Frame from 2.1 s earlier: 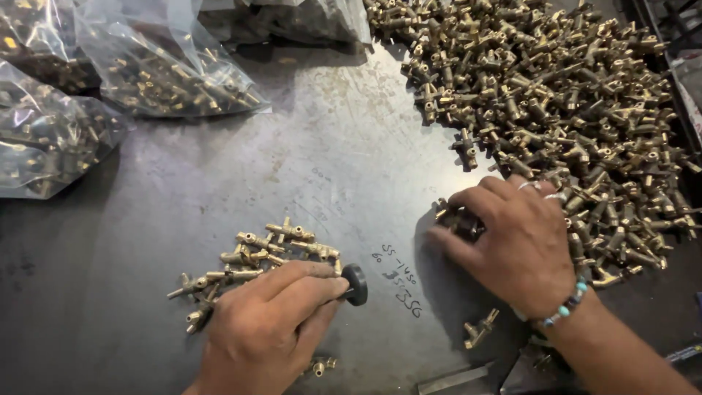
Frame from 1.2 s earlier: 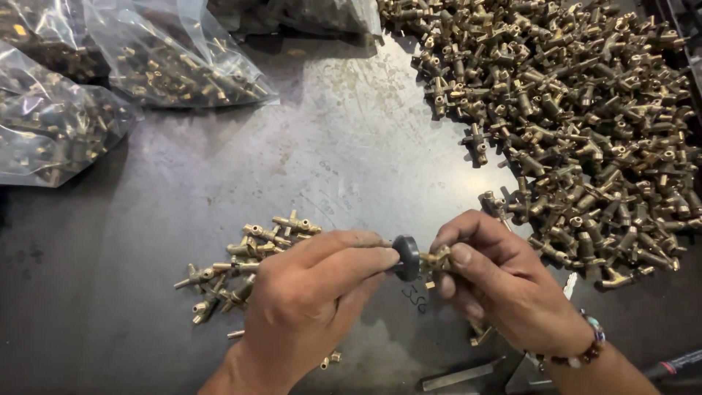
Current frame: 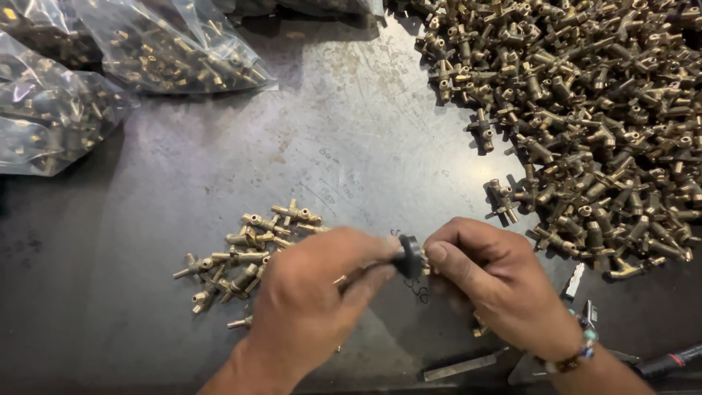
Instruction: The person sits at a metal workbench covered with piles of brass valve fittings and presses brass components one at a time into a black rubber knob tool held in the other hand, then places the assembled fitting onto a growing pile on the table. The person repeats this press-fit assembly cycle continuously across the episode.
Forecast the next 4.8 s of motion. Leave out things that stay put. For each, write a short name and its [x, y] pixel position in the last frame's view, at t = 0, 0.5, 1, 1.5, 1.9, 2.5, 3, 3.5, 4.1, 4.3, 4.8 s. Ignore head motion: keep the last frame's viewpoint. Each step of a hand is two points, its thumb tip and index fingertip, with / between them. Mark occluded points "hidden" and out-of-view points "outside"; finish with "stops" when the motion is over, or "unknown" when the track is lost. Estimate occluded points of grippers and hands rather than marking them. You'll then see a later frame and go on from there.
black rubber knob tool: [409, 257] [292, 208] [398, 260] [413, 267] [411, 279] [364, 244] [436, 302] [330, 241] [415, 275] [414, 282] [408, 273]
brass valve fitting: [428, 263] [326, 235] hidden hidden hidden hidden hidden hidden hidden hidden hidden
brass valve fitting: hidden [443, 272] [435, 256] [437, 267] [431, 279] [424, 254] [372, 251] hidden hidden hidden hidden
brass valve fitting: [500, 201] [500, 201] [500, 201] [500, 201] [500, 201] [500, 201] [506, 197] [469, 238] [442, 274] [435, 283] [435, 268]
left hand: [384, 269]/[391, 251] [283, 235]/[268, 212] [377, 276]/[378, 254] [393, 283]/[390, 260] [390, 280]/[395, 269] [336, 263]/[339, 244] [409, 308]/[419, 302] [321, 260]/[326, 247] [393, 287]/[392, 263] [393, 285]/[393, 264] [375, 279]/[387, 269]
right hand: [436, 251]/[426, 262] [464, 236]/[454, 188] [450, 273]/[449, 255] [460, 273]/[451, 259] [440, 294]/[446, 278] [437, 261]/[433, 255] [489, 206]/[509, 183] [490, 231]/[485, 220] [457, 275]/[445, 260] [446, 294]/[444, 268] [443, 265]/[429, 260]

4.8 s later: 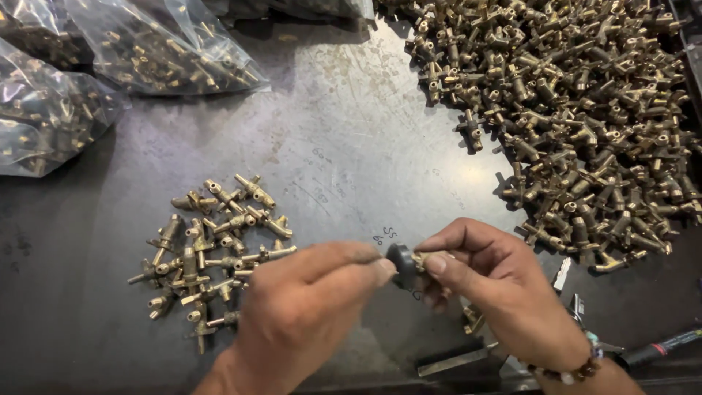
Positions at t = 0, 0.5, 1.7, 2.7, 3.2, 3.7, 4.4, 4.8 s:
black rubber knob tool: [401, 267] [256, 220] [419, 284] [319, 223] [373, 261] [352, 261] [383, 273] [406, 264]
brass valve fitting: [428, 262] [306, 221] stops
brass valve fitting: [473, 319] [470, 313] [438, 285] hidden hidden hidden hidden hidden
handful of brass fittings: hidden hidden hidden [551, 184] [549, 190] [514, 266] [486, 311] [486, 311]
brass valve fitting: hidden hidden hidden hidden hidden hidden [458, 244] [445, 256]
left hand: [368, 273]/[380, 263] [241, 238]/[236, 212] [398, 295]/[396, 270] [313, 246]/[301, 223] [355, 275]/[352, 261] [336, 278]/[329, 260] [362, 288]/[359, 267] [383, 277]/[381, 257]
right hand: [436, 259]/[421, 255] [479, 321]/[447, 290] [450, 295]/[447, 269] [425, 279]/[432, 198] [508, 209]/[524, 159] [489, 260]/[494, 229] [445, 251]/[454, 234] [474, 239]/[454, 246]

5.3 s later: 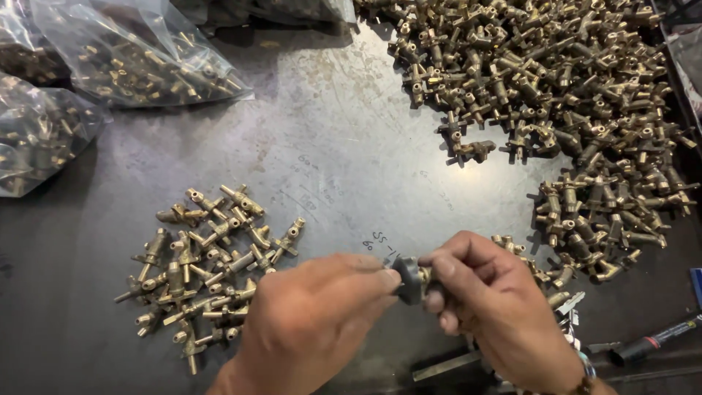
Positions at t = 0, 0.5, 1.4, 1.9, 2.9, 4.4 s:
black rubber knob tool: [408, 280] [395, 299] [413, 313] [401, 289] [421, 282] [406, 297]
brass valve fitting: [430, 276] [415, 299] [345, 275] [301, 260] [301, 260] hidden
brass valve fitting: hidden hidden [470, 270] [482, 250] [440, 283] [306, 263]
left hand: [387, 297]/[384, 275] [368, 315]/[372, 298] [401, 319]/[397, 302] [379, 306]/[377, 285] [401, 300]/[403, 279] [385, 315]/[385, 294]
right hand: [448, 265]/[433, 271] [424, 296]/[417, 307] [473, 282]/[465, 256] [470, 263]/[483, 247] [452, 271]/[441, 282] [482, 243]/[501, 243]

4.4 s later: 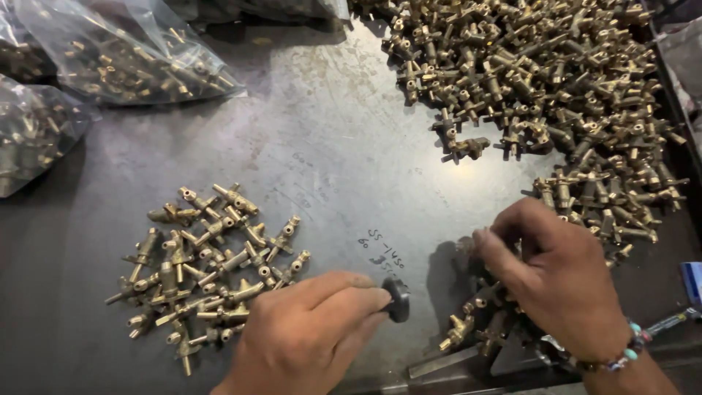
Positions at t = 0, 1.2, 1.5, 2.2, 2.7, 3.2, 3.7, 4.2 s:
black rubber knob tool: [396, 300] [395, 291] [404, 297] [335, 292] [370, 286] [412, 297] [392, 288] [367, 311]
brass valve fitting: [474, 246] [421, 292] [424, 293] [286, 262] stops
brass valve fitting: hidden hidden hidden hidden [444, 249] [435, 296] [418, 290] [362, 235]
left hand: [375, 319]/[375, 297] [376, 295]/[378, 283] [376, 309]/[378, 287] [317, 320]/[310, 297] [355, 304]/[350, 286] [387, 310]/[388, 288] [368, 303]/[369, 280] [348, 327]/[348, 310]
right hand: [472, 242]/[490, 241] [437, 298]/[428, 282] [432, 284]/[420, 292] [479, 250]/[447, 220] [463, 269]/[455, 244] [438, 307]/[429, 285] [426, 304]/[419, 280] [430, 284]/[413, 234]

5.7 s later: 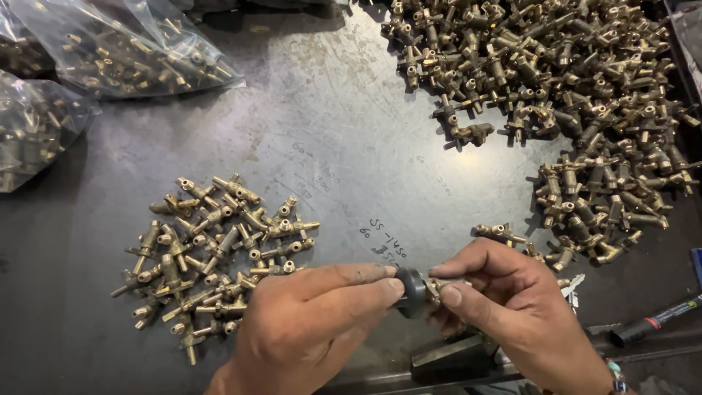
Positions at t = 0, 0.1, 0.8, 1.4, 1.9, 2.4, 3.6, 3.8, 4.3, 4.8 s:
black rubber knob tool: [410, 293] [408, 293] [400, 302] [384, 280] [359, 260] [406, 284] [370, 271] [384, 319] [394, 311] [413, 277]
brass valve fitting: [438, 290] [436, 289] [420, 304] [427, 260] [290, 233] [290, 233] [290, 233] hidden hidden hidden
brass valve fitting: hidden hidden hidden hidden [465, 276] [439, 284] [454, 236] [298, 224] hidden hidden
brass valve fitting: [499, 235] [499, 235] [499, 235] [499, 235] [499, 235] [499, 235] [499, 235] [499, 235] [495, 219] [450, 272]
left hand: [377, 306]/[390, 285] [377, 308]/[389, 285] [382, 313]/[385, 289] [355, 291]/[359, 276] [339, 278]/[331, 257] [384, 297]/[387, 276] [359, 293]/[358, 278] [364, 329]/[369, 313] [374, 327]/[373, 304] [397, 299]/[390, 271]
right hand: [453, 287]/[443, 281] [450, 287]/[440, 280] [433, 316]/[434, 295] [448, 264]/[434, 256] [470, 337]/[453, 302] [451, 297]/[443, 277] [465, 258]/[456, 248] [431, 283]/[433, 219] [487, 234]/[494, 221] [475, 272]/[464, 260]

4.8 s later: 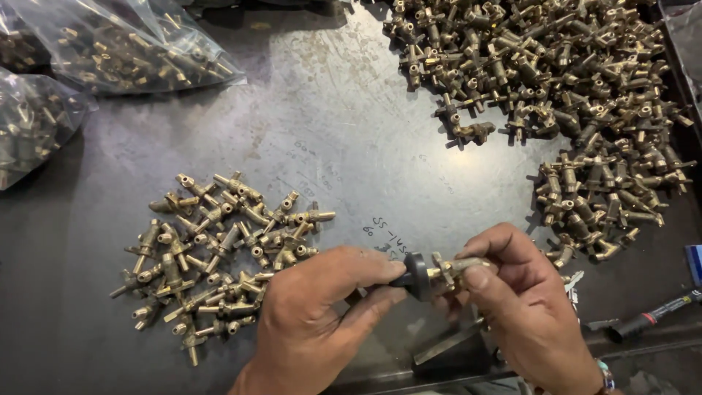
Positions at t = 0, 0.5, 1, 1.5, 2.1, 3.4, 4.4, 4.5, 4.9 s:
black rubber knob tool: [416, 276] [401, 297] [402, 280] [393, 296] [393, 295] [391, 296] [406, 293] [412, 284] [402, 286]
brass valve fitting: [450, 271] [428, 298] [458, 254] [294, 269] [294, 269] [294, 269] hidden hidden hidden
brass valve fitting: hidden hidden hidden [519, 267] hidden [467, 241] [430, 294] [440, 284] [438, 262]
left hand: [399, 298]/[392, 271] [384, 297]/[384, 289] [379, 301]/[380, 286] [374, 314]/[374, 294] [373, 313]/[375, 293] [372, 315]/[374, 293] [388, 298]/[391, 282] [395, 302]/[395, 277] [377, 302]/[381, 289]
right hand: [475, 271]/[464, 259] [441, 317]/[447, 287] [473, 260]/[458, 254] [531, 247]/[524, 216] [470, 271]/[472, 256] [452, 246]/[468, 231] [443, 308]/[447, 285] [444, 299]/[443, 276] [457, 266]/[447, 258]

